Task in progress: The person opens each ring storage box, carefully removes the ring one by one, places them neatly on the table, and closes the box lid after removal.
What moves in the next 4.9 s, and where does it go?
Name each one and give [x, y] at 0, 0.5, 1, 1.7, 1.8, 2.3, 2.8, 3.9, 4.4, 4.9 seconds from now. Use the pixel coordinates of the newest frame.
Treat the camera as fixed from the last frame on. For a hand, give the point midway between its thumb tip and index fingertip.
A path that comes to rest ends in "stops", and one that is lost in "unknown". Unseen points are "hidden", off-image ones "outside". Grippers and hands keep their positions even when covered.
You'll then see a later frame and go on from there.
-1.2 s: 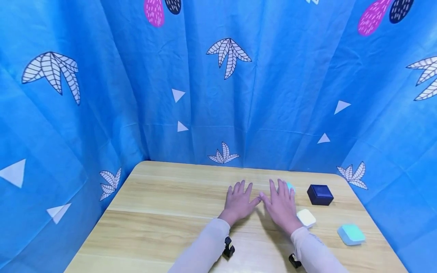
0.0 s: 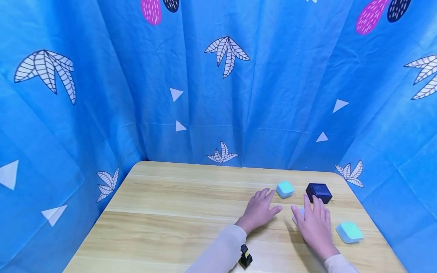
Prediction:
white ring box: [298, 215] [298, 215] [304, 216] [305, 217] [305, 216] [304, 216] [302, 217] [295, 219] [287, 219] [276, 217]
left hand: [276, 199] [288, 207] [299, 212] [299, 212] [299, 213] [300, 215] [298, 217] [290, 219] [283, 219] [272, 218]
right hand: [298, 200] [310, 211] [310, 216] [306, 220] [306, 220] [303, 221] [302, 221] [294, 221] [287, 221] [276, 219]

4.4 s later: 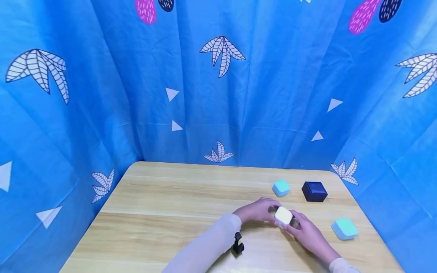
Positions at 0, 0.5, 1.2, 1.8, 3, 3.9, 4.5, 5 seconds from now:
white ring box: [283, 217] [273, 216] [258, 215] [247, 215] [221, 212] [203, 212] [192, 212] [185, 212]
left hand: [279, 217] [269, 216] [254, 216] [243, 217] [217, 215] [198, 213] [188, 213] [180, 213]
right hand: [283, 219] [273, 217] [257, 217] [247, 216] [222, 214] [203, 214] [193, 214] [186, 214]

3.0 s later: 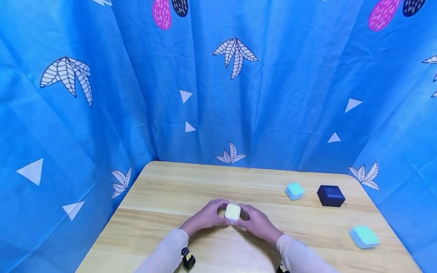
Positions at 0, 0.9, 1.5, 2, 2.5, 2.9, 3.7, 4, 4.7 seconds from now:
white ring box: [233, 213] [214, 212] [204, 211] [197, 211] [193, 210] stops
left hand: [229, 215] [210, 213] [200, 212] [193, 212] [188, 211] stops
right hand: [233, 215] [214, 213] [205, 213] [198, 213] [193, 213] [191, 211] [190, 209] [191, 207] [193, 202]

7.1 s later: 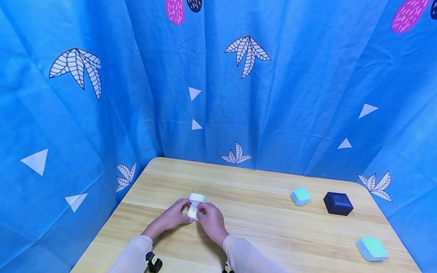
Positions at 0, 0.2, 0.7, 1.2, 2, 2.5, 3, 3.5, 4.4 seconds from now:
small silver ring: [195, 210] [195, 210] [195, 210] [195, 210] [195, 210] [195, 210] [196, 211] [197, 213] [191, 225]
right hand: [194, 212] [194, 212] [193, 212] [193, 213] [194, 211] [194, 211] [194, 211] [195, 214] [189, 225]

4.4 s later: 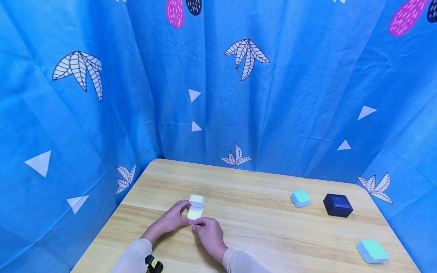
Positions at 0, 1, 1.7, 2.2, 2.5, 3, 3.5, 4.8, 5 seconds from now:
small silver ring: [190, 226] [185, 236] stops
right hand: [189, 227] [184, 236] [184, 237] [184, 237] [185, 230] [187, 220] [190, 209] [196, 196] [197, 196]

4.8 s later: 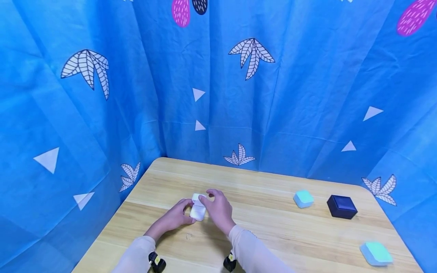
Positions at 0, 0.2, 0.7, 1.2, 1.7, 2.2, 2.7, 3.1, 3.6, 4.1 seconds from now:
right hand: [199, 194] [200, 194] [200, 196] [199, 197] [198, 199] [196, 204] [195, 210] stops

